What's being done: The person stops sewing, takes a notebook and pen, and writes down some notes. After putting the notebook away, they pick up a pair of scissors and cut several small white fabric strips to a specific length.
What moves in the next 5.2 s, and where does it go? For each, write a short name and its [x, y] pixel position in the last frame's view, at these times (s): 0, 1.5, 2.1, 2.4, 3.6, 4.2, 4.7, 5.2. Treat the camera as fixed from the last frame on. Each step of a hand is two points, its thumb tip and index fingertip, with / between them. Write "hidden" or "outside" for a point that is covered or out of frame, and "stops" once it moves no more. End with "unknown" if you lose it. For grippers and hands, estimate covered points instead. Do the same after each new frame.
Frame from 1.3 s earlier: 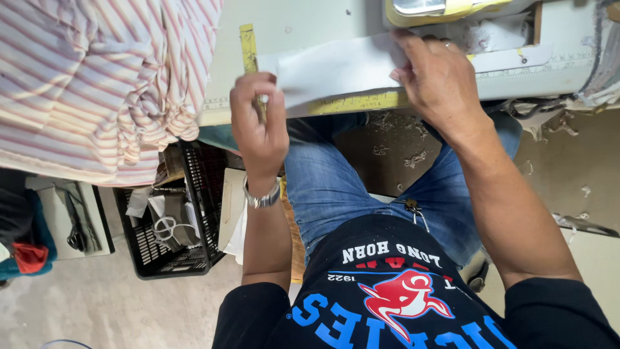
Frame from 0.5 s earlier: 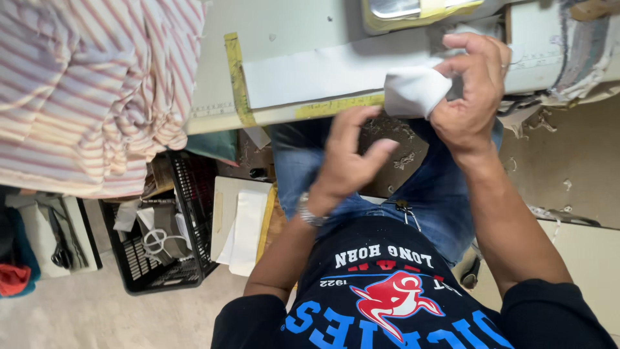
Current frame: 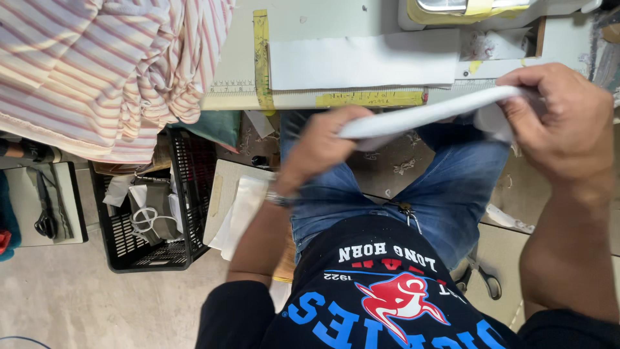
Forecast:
white fabric strip: [426, 112] [374, 57] [407, 114] [387, 44] [499, 7] outside outside outside
white fabric strip: hidden hidden [430, 67] [430, 67] [430, 67] [430, 67] [430, 67] [354, 57]
left hand: [352, 145]/[377, 124] [337, 59]/[338, 53] [374, 157]/[389, 157] [288, 17]/[287, 20] outside outside unknown
right hand: [504, 100]/[500, 85] [415, 79]/[425, 46] [418, 78]/[426, 38] [470, 73]/[472, 66] [547, 7]/outside outside [517, 22]/[552, 16] [416, 73]/[428, 62]

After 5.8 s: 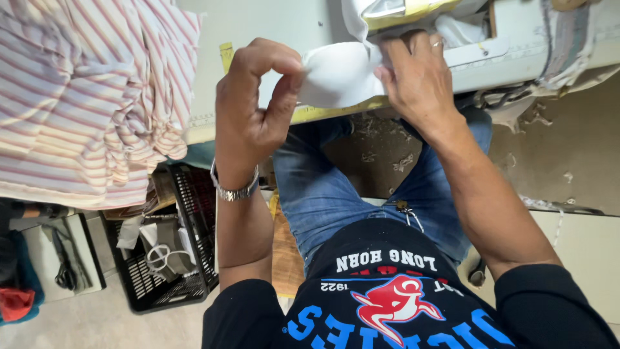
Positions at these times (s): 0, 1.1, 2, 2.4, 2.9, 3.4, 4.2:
white fabric strip: [339, 74] outside [344, 24] [344, 24] [344, 24] hidden hidden
white fabric strip: hidden [285, 86] [325, 76] [310, 78] [313, 78] [360, 17] [453, 1]
left hand: [292, 75]/[287, 71] [398, 2]/outside [248, 106]/[237, 101] [246, 103]/[247, 101] [252, 102]/[254, 97] [252, 18]/[253, 12] [415, 7]/outside
right hand: [382, 75]/[391, 54] outside [407, 61]/[407, 60] [379, 78]/[384, 66] [375, 80]/[381, 59] [444, 51]/[454, 38] outside

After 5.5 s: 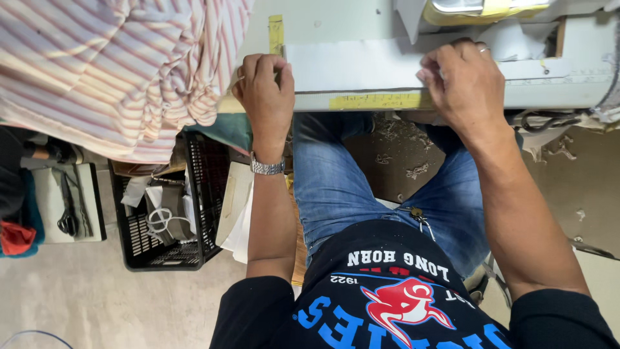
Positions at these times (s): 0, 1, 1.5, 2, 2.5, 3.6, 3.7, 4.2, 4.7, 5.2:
white fabric strip: [358, 66] [362, 65] [422, 76] [548, 24] outside [406, 11] [406, 11] [406, 11] hidden hidden
white fabric strip: hidden hidden hidden [334, 64] [334, 64] [357, 62] [359, 63] [416, 63] [514, 7] [564, 2]
left hand: [288, 77]/[285, 75] [289, 79]/[293, 73] [357, 108]/[357, 99] [490, 29]/outside [508, 1]/outside [286, 72]/[287, 64] [286, 74]/[289, 61] [375, 112]/[384, 105] outside [486, 1]/outside
right hand: [423, 79]/[433, 69] [423, 78]/[431, 68] [440, 76]/[447, 57] [535, 30]/[564, 8] outside [426, 77]/[436, 67] [427, 77]/[437, 67] [426, 76]/[436, 50] [547, 40]/[567, 24] [576, 7]/outside

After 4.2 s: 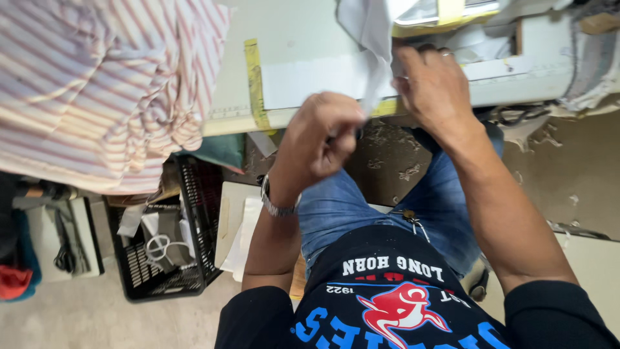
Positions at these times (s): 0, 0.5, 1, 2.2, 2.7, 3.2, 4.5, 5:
white fabric strip: [376, 78] [457, 21] [498, 13] [363, 38] hidden hidden hidden hidden
white fabric strip: [315, 80] [315, 80] [315, 80] [360, 96] [469, 30] [489, 10] hidden hidden
stack of white fabric strips: [242, 238] [242, 238] [242, 238] [242, 238] hidden hidden [257, 229] [261, 224]
left hand: [345, 126]/[352, 118] [376, 13]/outside [437, 15]/outside [329, 117]/[321, 110] [396, 11]/outside [439, 10]/outside [255, 214]/[239, 205] [267, 220]/[255, 215]
right hand: [397, 85]/[404, 60] [501, 43]/[516, 27] [520, 13]/outside [394, 88]/[404, 72] [505, 35]/[527, 9] outside unknown

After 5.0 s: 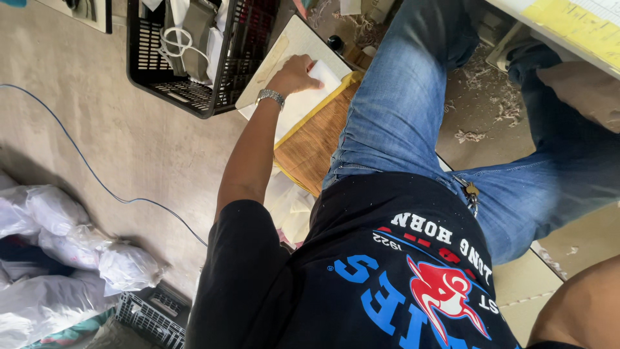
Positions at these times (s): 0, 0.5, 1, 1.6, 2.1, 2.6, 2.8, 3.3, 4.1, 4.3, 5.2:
stack of white fabric strips: [310, 92] [319, 73] [568, 203] outside [613, 254] [552, 221] [561, 215] outside [616, 190] outside [603, 174]
left hand: [323, 94]/[312, 79] [327, 95]/[308, 71] [540, 226]/[565, 198] [618, 249]/outside [595, 215]/[603, 209] [568, 202]/[606, 168] [593, 189]/outside outside outside [598, 164]/outside [580, 154]/outside

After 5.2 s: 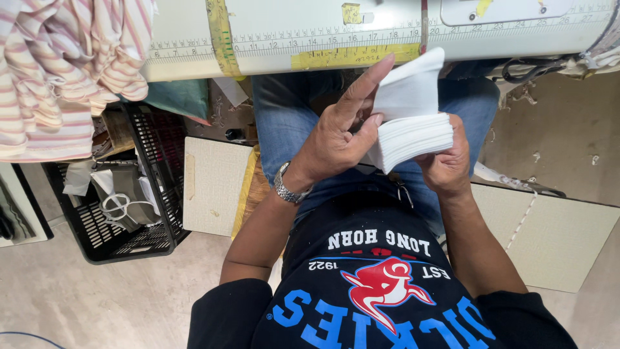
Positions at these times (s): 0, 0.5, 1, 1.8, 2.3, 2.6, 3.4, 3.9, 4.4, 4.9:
stack of white fabric strips: [412, 126] [426, 124] [430, 127] [421, 123] [415, 140] [416, 136] [428, 118] outside outside outside
left hand: [384, 125]/[389, 69] [378, 129]/[394, 84] [375, 137]/[398, 89] [402, 158]/[397, 104] [397, 161]/[400, 122] [400, 167]/[393, 110] [408, 145]/[438, 99] outside [256, 1]/outside outside
right hand: [419, 158]/[432, 127] [438, 155]/[450, 94] [442, 156]/[466, 99] [429, 141]/[463, 93] [407, 158]/[427, 118] [418, 147]/[438, 129] [398, 119]/[391, 107] outside [466, 0]/outside [450, 24]/[443, 6]

